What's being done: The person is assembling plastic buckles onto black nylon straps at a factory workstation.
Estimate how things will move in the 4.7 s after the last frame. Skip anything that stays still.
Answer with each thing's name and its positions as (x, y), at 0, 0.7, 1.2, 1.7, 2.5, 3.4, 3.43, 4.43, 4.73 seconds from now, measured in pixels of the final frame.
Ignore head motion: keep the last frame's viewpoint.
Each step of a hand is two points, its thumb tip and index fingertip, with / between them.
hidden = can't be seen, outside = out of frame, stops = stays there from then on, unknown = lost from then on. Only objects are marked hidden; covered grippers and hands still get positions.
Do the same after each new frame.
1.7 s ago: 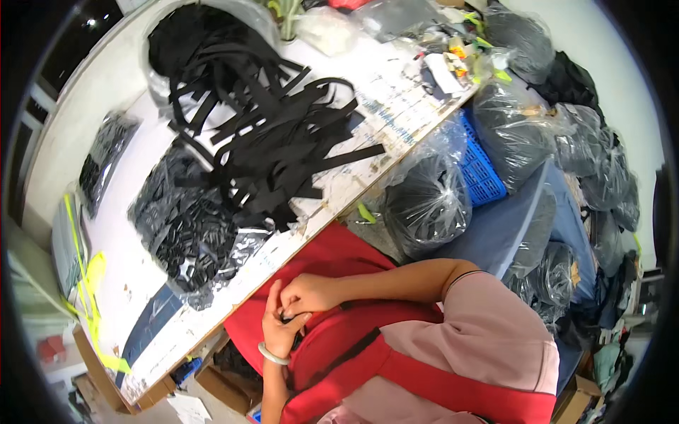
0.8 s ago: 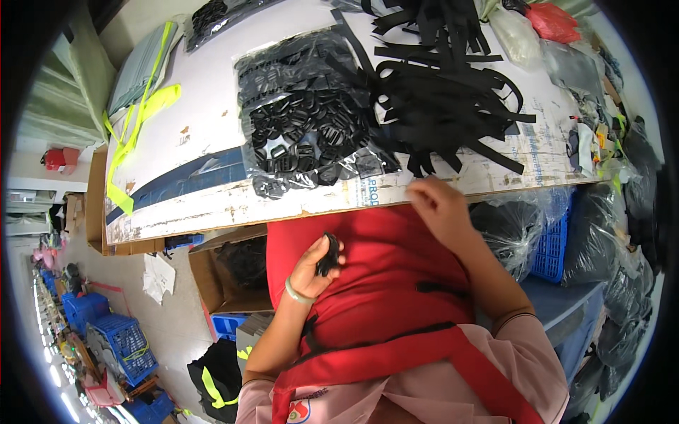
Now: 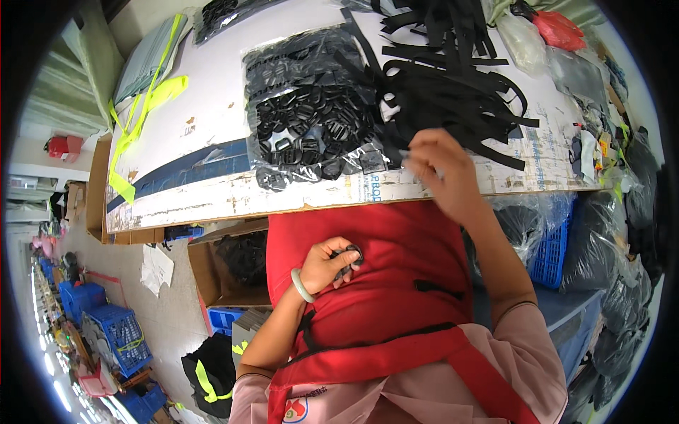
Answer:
handful of black plastic buckles: (349, 260) (327, 239) (347, 233) (345, 222) (342, 200) (344, 218) (344, 217) (333, 239) (323, 235)
black nylon strap: hidden hidden hidden hidden (404, 209) (372, 234) (372, 233) (345, 201) (348, 229)
small tangle of black nylon straps: (419, 143) (421, 221) (426, 220) (415, 220) hidden hidden hidden hidden hidden
left hand: (356, 254)/(357, 257) (334, 241)/(336, 240) (353, 235)/(354, 230) (406, 249)/(414, 247) (353, 206)/(354, 200) (345, 227)/(344, 213) (345, 226)/(344, 213) (338, 225)/(343, 221) (339, 227)/(340, 223)
right hand: (410, 168)/(418, 159) (349, 275)/(345, 273) (454, 215)/(459, 218) (422, 234)/(426, 229) (397, 191)/(394, 177) (359, 214)/(356, 219) (359, 213)/(355, 217) (363, 228)/(360, 225) (363, 236)/(361, 226)

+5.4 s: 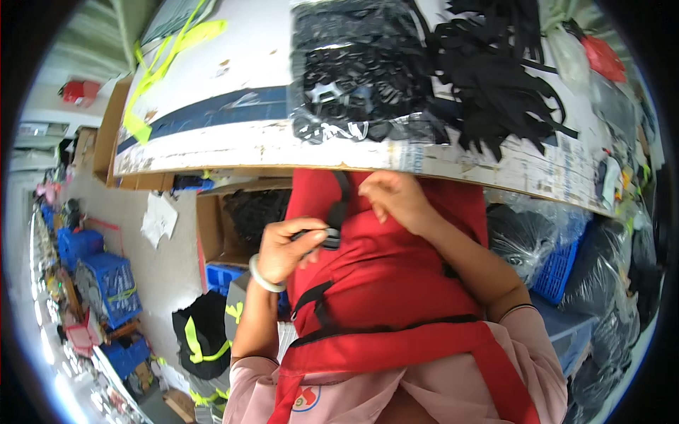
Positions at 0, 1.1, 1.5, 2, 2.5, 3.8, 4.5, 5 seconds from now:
handful of black plastic buckles: (308, 235) (348, 209) (350, 216) (358, 196) (341, 215) (350, 218) (353, 221) (313, 236)
black nylon strap: hidden hidden (484, 66) (394, 222) (387, 215) (380, 214) (377, 210) (340, 209)
left hand: (315, 232)/(320, 226) (346, 198)/(354, 200) (348, 207)/(356, 212) (360, 200)/(365, 199) (360, 205)/(361, 192) (371, 207)/(372, 201) (374, 215)/(377, 207) (337, 227)/(338, 219)
right hand: (367, 194)/(365, 201) (395, 181)/(392, 180) (486, 65)/(492, 65) (393, 212)/(394, 219) (384, 198)/(382, 209) (389, 220)/(396, 207) (390, 207)/(389, 203) (363, 219)/(362, 229)

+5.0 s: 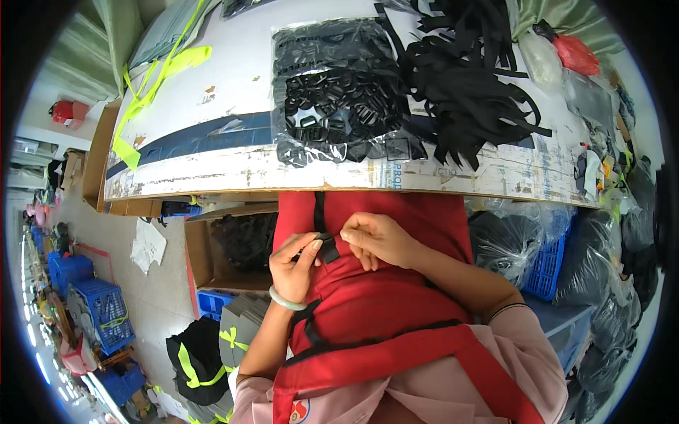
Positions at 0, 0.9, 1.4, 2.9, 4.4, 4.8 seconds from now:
handful of black plastic buckles: (299, 255) (193, 294) (287, 242) (331, 250) (331, 254) (226, 289)
black nylon strap: (324, 228) (256, 245) hidden hidden hidden hidden
black nylon strap: hidden hidden (453, 106) (347, 232) (351, 231) (277, 270)
left hand: (322, 245)/(323, 237) (185, 277)/(188, 269) (289, 236)/(290, 229) (331, 226)/(342, 228) (342, 238)/(344, 231) (227, 268)/(227, 256)
right hand: (346, 236)/(346, 245) (413, 83)/(414, 72) (465, 107)/(468, 91) (349, 230)/(345, 225) (356, 225)/(353, 232) (372, 187)/(370, 185)

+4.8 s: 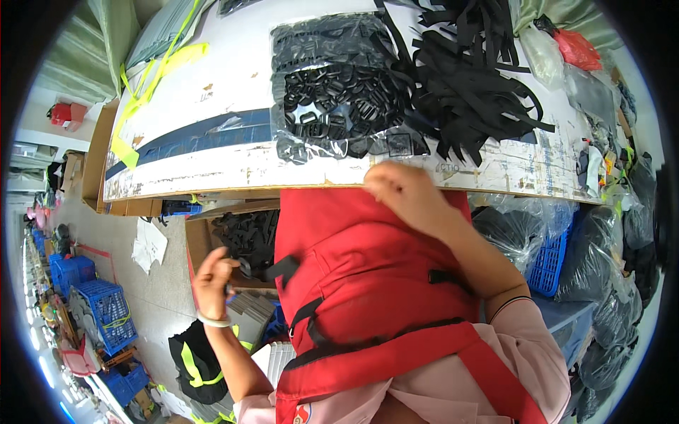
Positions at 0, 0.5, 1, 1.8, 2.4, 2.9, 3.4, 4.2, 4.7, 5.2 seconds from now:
handful of black plastic buckles: (227, 289) (292, 244) (317, 234) (332, 261) (320, 242) (326, 246) (324, 252) (319, 238) (324, 244) hidden
black nylon strap: hidden (437, 56) (411, 131) (354, 232) (368, 238) (367, 242) (364, 253) (352, 235) (359, 239) (344, 253)
left hand: (227, 268)/(227, 256) (294, 238)/(296, 226) (307, 224)/(321, 222) (335, 236)/(343, 236) (338, 229)/(342, 220) (337, 228)/(337, 217) (326, 222)/(340, 215) (337, 222)/(339, 214) (346, 231)/(346, 221) (337, 242)/(343, 234)
right hand: (373, 184)/(371, 181) (436, 58)/(439, 50) (413, 157)/(413, 153) (355, 230)/(357, 230) (356, 223)/(359, 233) (354, 215)/(351, 224) (350, 228)/(346, 223) (362, 241)/(374, 244) (360, 232)/(369, 241) (352, 238)/(358, 246)

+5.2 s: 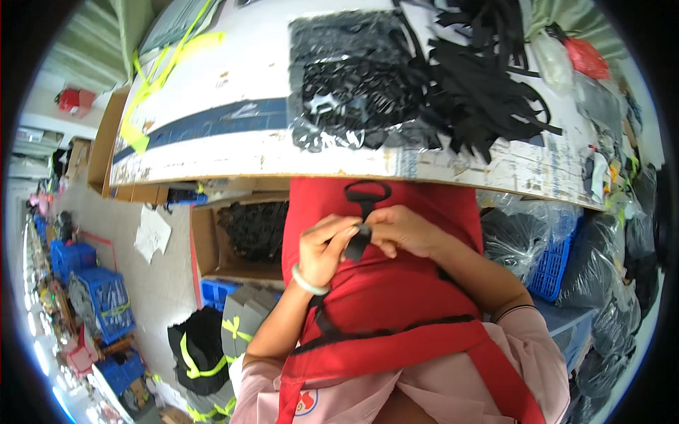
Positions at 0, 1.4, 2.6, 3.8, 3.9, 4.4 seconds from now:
handful of black plastic buckles: hidden (337, 216) (346, 203) (349, 213) (346, 209) (362, 233)
black nylon strap: hidden (378, 230) (382, 233) (356, 221) (360, 224) (361, 247)
left hand: (352, 230)/(358, 222) (339, 220)/(348, 205) (352, 207)/(353, 195) (341, 213)/(345, 204) (342, 212)/(345, 204) (352, 235)/(355, 227)
right hand: (368, 226)/(372, 235) (377, 233)/(373, 238) (370, 195)/(367, 208) (361, 220)/(360, 215) (364, 219)/(368, 217) (368, 229)/(368, 234)

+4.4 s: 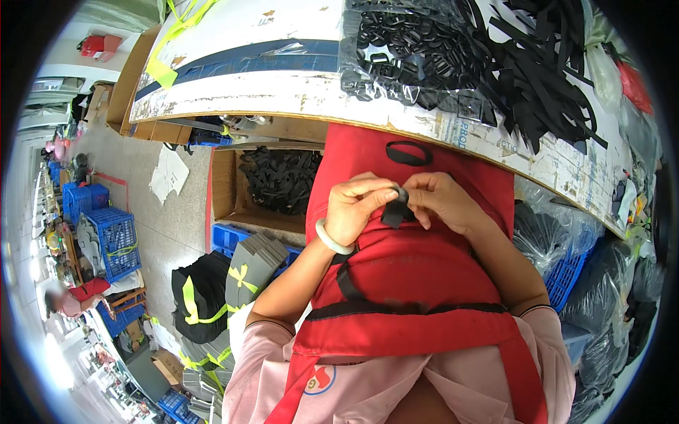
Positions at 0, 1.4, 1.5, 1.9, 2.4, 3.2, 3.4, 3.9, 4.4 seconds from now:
curled black nylon strap: (408, 154) (424, 171) (415, 184) (410, 181) (407, 187) (436, 163) (427, 182) (427, 174) (416, 178)
handful of black plastic buckles: hidden hidden (383, 34) (415, 41) (393, 43) (393, 157) (410, 174) (400, 167) (397, 170)
left hand: (389, 195)/(392, 187) (421, 101)/(416, 89) (423, 58)/(398, 33) (413, 48)/(415, 35) (398, 23)/(403, 26) (397, 133)/(407, 129) (421, 169)/(431, 152) (412, 160)/(412, 157) (412, 165)/(413, 159)
right hand: (406, 192)/(404, 197) (441, 158)/(438, 164) (429, 170)/(429, 177) (416, 177)/(417, 183) (416, 185)/(415, 192) (447, 149)/(441, 157) (439, 161)/(430, 173) (441, 159)/(437, 170) unknown

